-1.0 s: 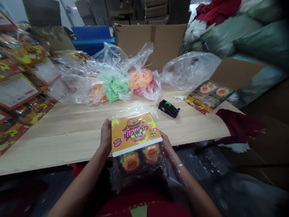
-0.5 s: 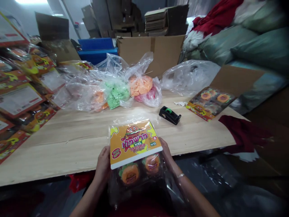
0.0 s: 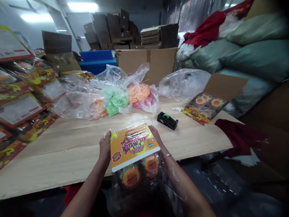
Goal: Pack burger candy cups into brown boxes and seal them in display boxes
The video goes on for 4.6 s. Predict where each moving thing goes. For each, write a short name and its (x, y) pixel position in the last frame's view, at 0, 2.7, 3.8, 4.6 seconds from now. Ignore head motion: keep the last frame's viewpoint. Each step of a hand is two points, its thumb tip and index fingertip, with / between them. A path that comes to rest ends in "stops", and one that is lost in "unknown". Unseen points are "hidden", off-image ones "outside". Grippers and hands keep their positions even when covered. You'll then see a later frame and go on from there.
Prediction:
yellow burger candy display box: (135, 157) (120, 156) stops
clear plastic wrapping bag: (139, 168) (118, 114) (116, 128) (121, 130)
left hand: (113, 132)/(113, 138) (82, 100)/(89, 101) (81, 86)/(84, 91) (93, 110)/(97, 92)

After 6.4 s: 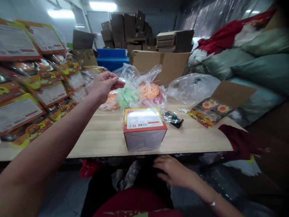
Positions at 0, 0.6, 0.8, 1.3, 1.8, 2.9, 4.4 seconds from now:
yellow burger candy display box: (144, 128) (143, 127) (144, 127) (143, 125) (141, 123) (142, 121) (147, 121)
clear plastic wrapping bag: (144, 121) (142, 124) (142, 124) (143, 125) (142, 124) (141, 126) (143, 123)
left hand: (119, 78)/(117, 78) (120, 104)/(119, 104) (119, 125)/(121, 127) (122, 158)/(121, 161) (123, 117)/(125, 118) (128, 138)/(133, 139) (147, 127)/(146, 119)
right hand: (151, 168)/(148, 167) (128, 130)/(127, 124) (128, 130)/(131, 122) (130, 127)/(132, 119) (130, 127)/(131, 119) (141, 125)/(139, 128) (161, 114)/(161, 120)

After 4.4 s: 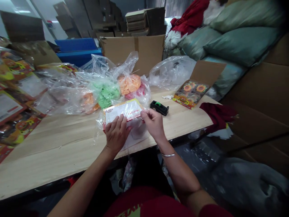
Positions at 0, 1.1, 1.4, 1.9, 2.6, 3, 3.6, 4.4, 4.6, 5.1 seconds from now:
yellow burger candy display box: (125, 122) (128, 124) (128, 123) (125, 124) (111, 123) (112, 121) (113, 123) (113, 123) (112, 123) (115, 126)
clear plastic wrapping bag: (124, 124) (128, 126) (127, 125) (124, 126) (110, 126) (111, 123) (111, 125) (112, 125) (110, 125) (116, 129)
left hand: (131, 125)/(128, 117) (128, 131)/(128, 119) (128, 130)/(127, 118) (127, 131)/(125, 120) (132, 126)/(128, 121) (132, 128)/(128, 120) (132, 131)/(128, 121) (132, 131)/(127, 121) (132, 132)/(127, 120) (82, 126)/(82, 120)
right hand: (142, 110)/(144, 116) (159, 130)/(162, 134) (150, 128)/(150, 119) (149, 120)/(147, 110) (151, 124)/(147, 121) (166, 106)/(168, 106) (149, 122)/(150, 127) (134, 131)/(134, 136) (132, 132)/(133, 140) (130, 143)/(131, 132)

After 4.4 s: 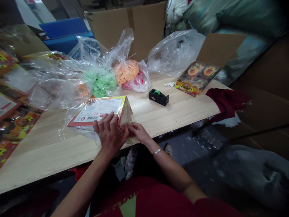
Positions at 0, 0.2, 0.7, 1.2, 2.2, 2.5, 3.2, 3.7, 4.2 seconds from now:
yellow burger candy display box: (103, 118) (102, 118) (106, 122) (122, 117) (119, 115) (121, 113) stops
clear plastic wrapping bag: (101, 121) (101, 121) (107, 124) (120, 119) (120, 117) (123, 115) stops
left hand: (126, 126)/(118, 115) (126, 126)/(118, 115) (63, 125)/(67, 117) (80, 128)/(86, 125) (128, 133)/(122, 125) (123, 129)/(131, 127) (130, 130)/(136, 130) (135, 136)/(134, 131) (138, 124)/(132, 114)
right hand: (128, 126)/(130, 130) (127, 126)/(129, 134) (124, 138)/(125, 127) (140, 108)/(137, 100) (144, 124)/(142, 130) (143, 128)/(143, 135) (140, 128)/(141, 125) (139, 130)/(143, 133) (148, 125)/(148, 125)

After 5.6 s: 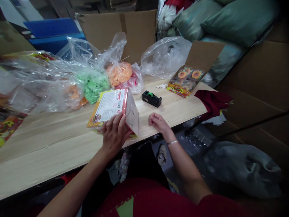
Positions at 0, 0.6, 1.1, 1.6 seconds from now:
yellow burger candy display box: (115, 113) (114, 111) (113, 119) (122, 121)
clear plastic wrapping bag: (116, 115) (115, 113) (115, 120) (125, 123)
left hand: (133, 130)/(126, 115) (135, 129)/(126, 115) (130, 134)/(125, 122) (122, 154)/(119, 145)
right hand: (149, 115)/(151, 118) (130, 129)/(137, 132) unknown

